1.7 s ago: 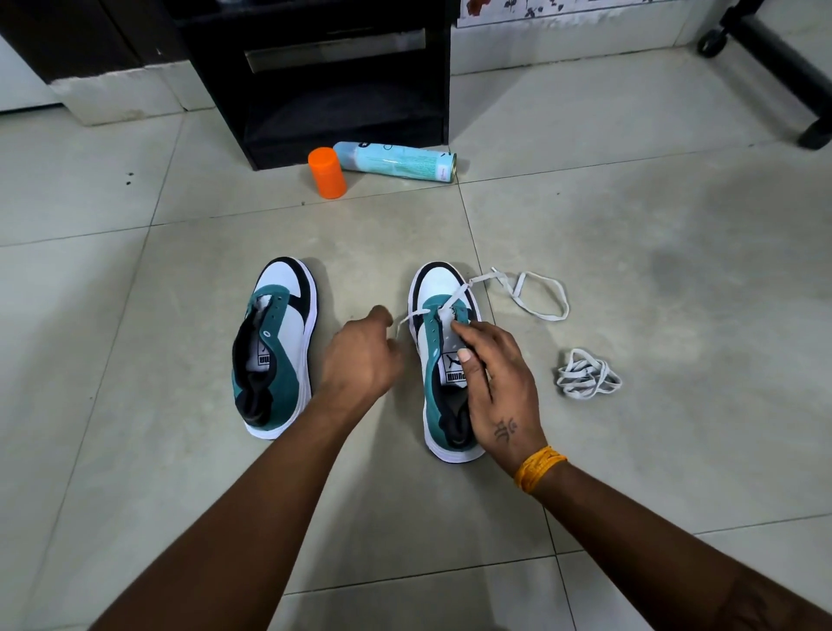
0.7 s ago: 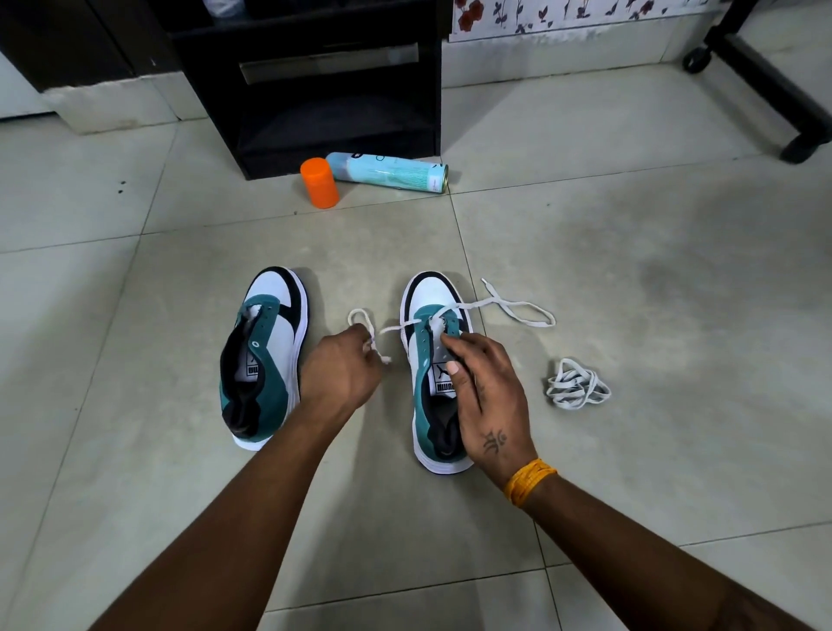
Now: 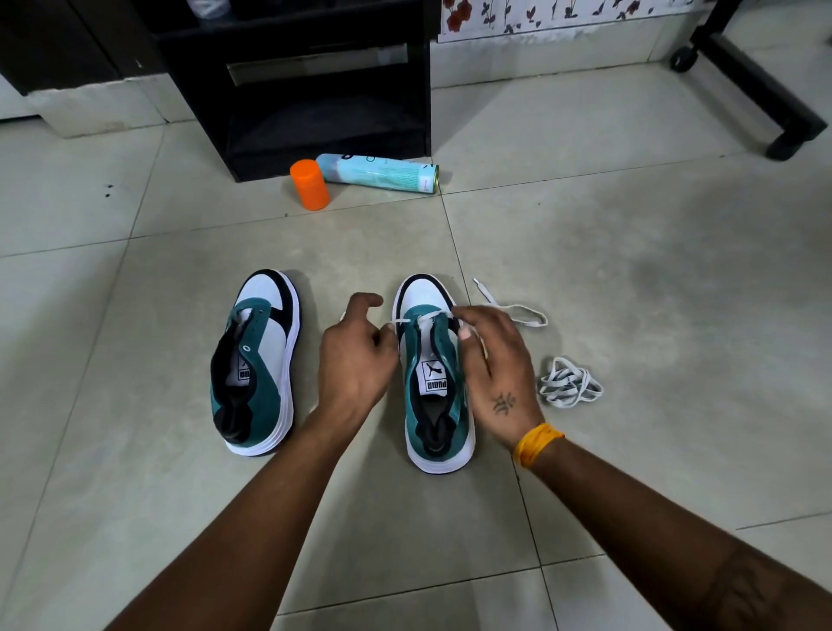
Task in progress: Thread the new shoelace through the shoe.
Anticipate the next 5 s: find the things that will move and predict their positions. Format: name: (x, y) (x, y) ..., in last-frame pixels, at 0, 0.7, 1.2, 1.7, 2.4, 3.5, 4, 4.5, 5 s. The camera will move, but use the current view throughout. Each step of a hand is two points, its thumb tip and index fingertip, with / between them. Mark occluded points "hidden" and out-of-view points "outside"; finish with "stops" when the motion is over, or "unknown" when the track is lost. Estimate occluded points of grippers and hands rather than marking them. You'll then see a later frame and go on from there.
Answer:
loose white shoelace: (439, 315) (455, 308) (451, 308) (443, 308) (430, 317) (423, 319) (351, 330) stops
left hand: (384, 323)/(381, 303) (444, 304)/(461, 295) (444, 313)/(453, 309) (430, 311)/(438, 309) (389, 318)/(399, 318) (417, 319)/(421, 323) (420, 331)/(428, 338) (420, 327)/(429, 328) (421, 321)/(430, 317)
right hand: (469, 331)/(455, 311) (463, 304)/(461, 304) (457, 304)/(457, 301) (453, 308)/(455, 307) (464, 315)/(465, 314) (439, 358)/(437, 322) (453, 342)/(439, 323) (453, 340)/(435, 325) (456, 323)/(443, 308)

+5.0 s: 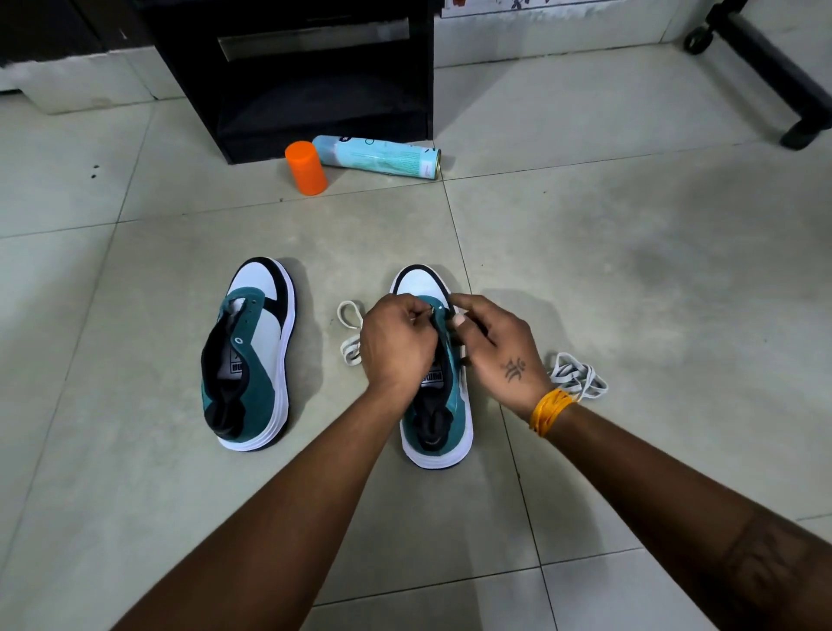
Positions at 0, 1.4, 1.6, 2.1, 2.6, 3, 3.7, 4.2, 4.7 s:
loose white shoelace: (351, 327) (409, 312) (415, 310) (419, 312) (425, 311) (421, 311) (420, 311) (419, 313) (401, 283)
left hand: (421, 314)/(430, 310) (416, 349)/(408, 342) (409, 349)/(400, 349) (405, 351)/(397, 358) (398, 346)/(392, 358) (395, 348)/(392, 358) (392, 313)/(394, 309) (389, 307)/(378, 330) (387, 227)/(397, 224)
right hand: (458, 317)/(445, 301) (461, 314)/(459, 297) (479, 313)/(488, 304) (499, 316)/(503, 310) (491, 314)/(490, 306) (462, 308)/(466, 306) (453, 310)/(450, 306) (451, 307)/(448, 312) (435, 208)/(432, 221)

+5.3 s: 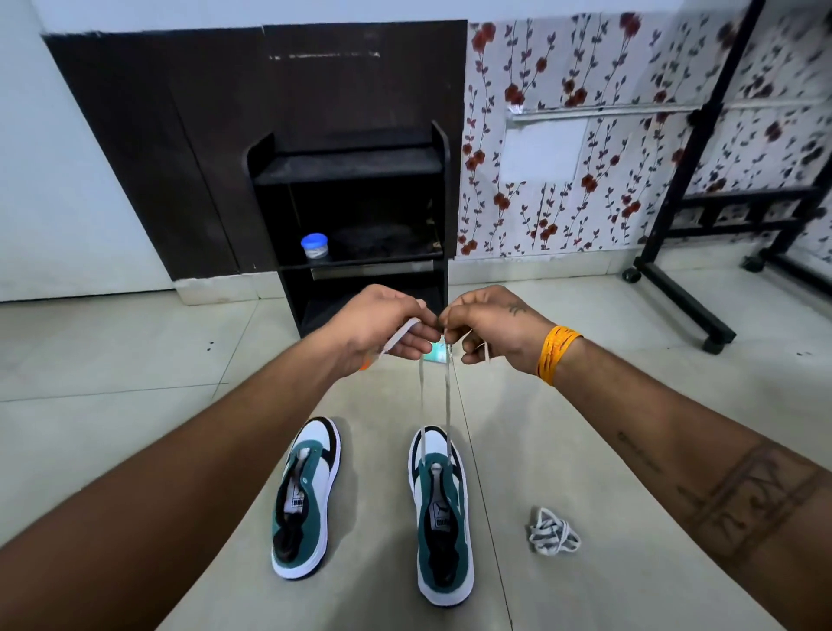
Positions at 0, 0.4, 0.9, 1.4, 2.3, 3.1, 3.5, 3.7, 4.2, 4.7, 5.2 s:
loose white shoelace: (439, 371) (436, 351) (431, 339) (428, 342) (456, 462) (439, 462) (454, 452) (454, 402) (431, 332) (429, 337) (446, 446)
left hand: (421, 310)/(433, 326) (411, 299)/(431, 303) (420, 275)/(423, 274) (424, 263)/(429, 267) (407, 465)/(418, 457) (401, 457)/(414, 461) (406, 384)/(415, 366) (419, 335)/(425, 332) (425, 251)/(429, 250) (425, 251)/(427, 250) (412, 383)/(416, 383)
right hand: (448, 319)/(442, 325) (457, 292)/(440, 288) (437, 268)/(436, 271) (440, 262)/(437, 262) (458, 492)/(448, 489) (445, 490)/(447, 486) (464, 396)/(462, 383) (458, 340)/(452, 343) (438, 249)/(435, 255) (442, 251)/(438, 256) (473, 388)/(468, 386)

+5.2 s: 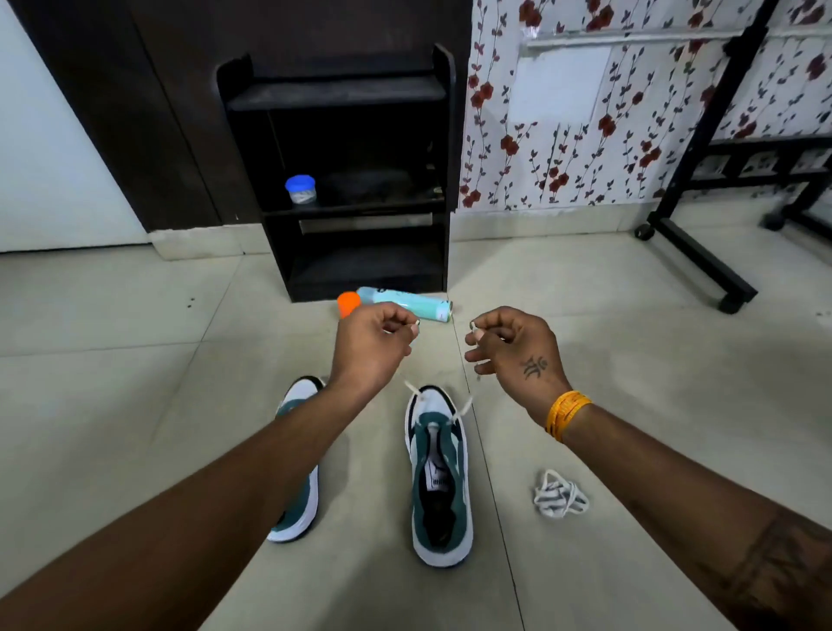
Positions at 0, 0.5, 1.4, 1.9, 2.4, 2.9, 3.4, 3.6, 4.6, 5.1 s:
loose white shoelace: (449, 405) (431, 423) (415, 411) (412, 412) (419, 418) (435, 429) (432, 426) (433, 425) (411, 428) (416, 432)
left hand: (411, 335)/(415, 335) (381, 438)/(388, 448) (410, 440)/(422, 432) (412, 439)/(422, 427) (412, 422)/(423, 424) (396, 439)/(409, 438) (410, 446)/(400, 445) (405, 449)/(395, 453) (392, 450)/(386, 453) (410, 441)/(412, 447)
right hand: (481, 341)/(475, 338) (471, 423)/(466, 424) (435, 432)/(432, 437) (432, 432)/(432, 441) (429, 433)/(425, 432) (434, 465)/(429, 450) (455, 468)/(442, 443) stops

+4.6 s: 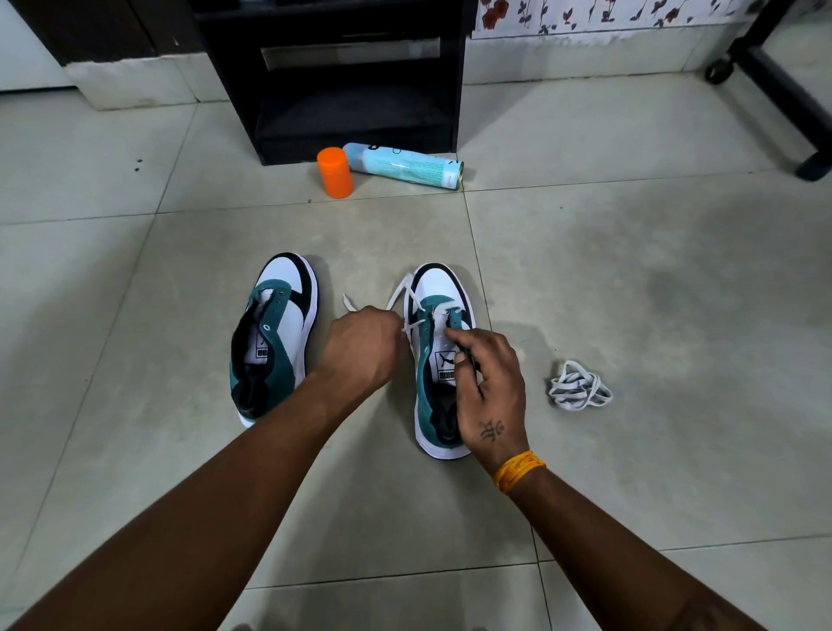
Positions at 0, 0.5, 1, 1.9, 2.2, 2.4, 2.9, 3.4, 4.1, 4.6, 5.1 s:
loose white shoelace: (411, 314) (417, 318) (433, 306) (422, 286) (426, 274) (417, 289) (408, 293) (403, 283) (388, 286) (410, 318) (443, 306)
left hand: (388, 338)/(381, 340) (409, 328)/(412, 335) (438, 296)/(425, 310) (435, 287)/(413, 294) (434, 272)/(434, 287) (417, 235)/(431, 249) (416, 201)/(436, 217) (405, 190)/(424, 195) (388, 197)/(410, 201) (403, 241)/(407, 248) (433, 301)/(440, 306)
right hand: (466, 356)/(451, 332) (467, 357)/(451, 333) (466, 355)/(452, 330) (462, 354)/(443, 331) (463, 357)/(444, 333) (455, 352)/(445, 332) (420, 245)/(414, 251) (406, 265)/(406, 288) (386, 298)/(399, 328) (454, 302)/(450, 297) (459, 322)/(466, 294)

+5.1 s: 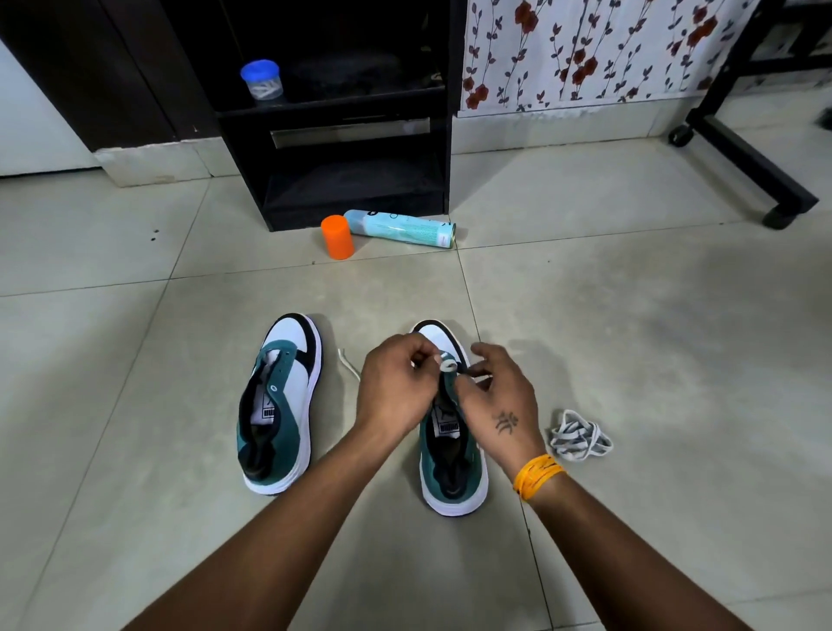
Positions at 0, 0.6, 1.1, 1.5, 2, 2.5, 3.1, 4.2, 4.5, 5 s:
loose white shoelace: (442, 363) (429, 368) (360, 380) (365, 386) (369, 390) (436, 374) (434, 367) (454, 365) stops
left hand: (432, 358)/(439, 363) (414, 338)/(419, 343) (433, 376)/(431, 382) (433, 376)/(440, 375) (433, 371)/(442, 365) (440, 382)/(440, 364) (426, 393)/(414, 400) (427, 387)/(418, 395) (425, 388)/(417, 393) (435, 381)/(426, 385)
right hand: (457, 378)/(463, 350) (456, 378)/(445, 360) (460, 406)/(456, 384) (462, 407)/(455, 385) (464, 400)/(453, 379) (472, 366)/(468, 369) (479, 381)/(483, 373) (515, 384)/(521, 382) (474, 369)/(479, 368) (492, 362)/(480, 355)

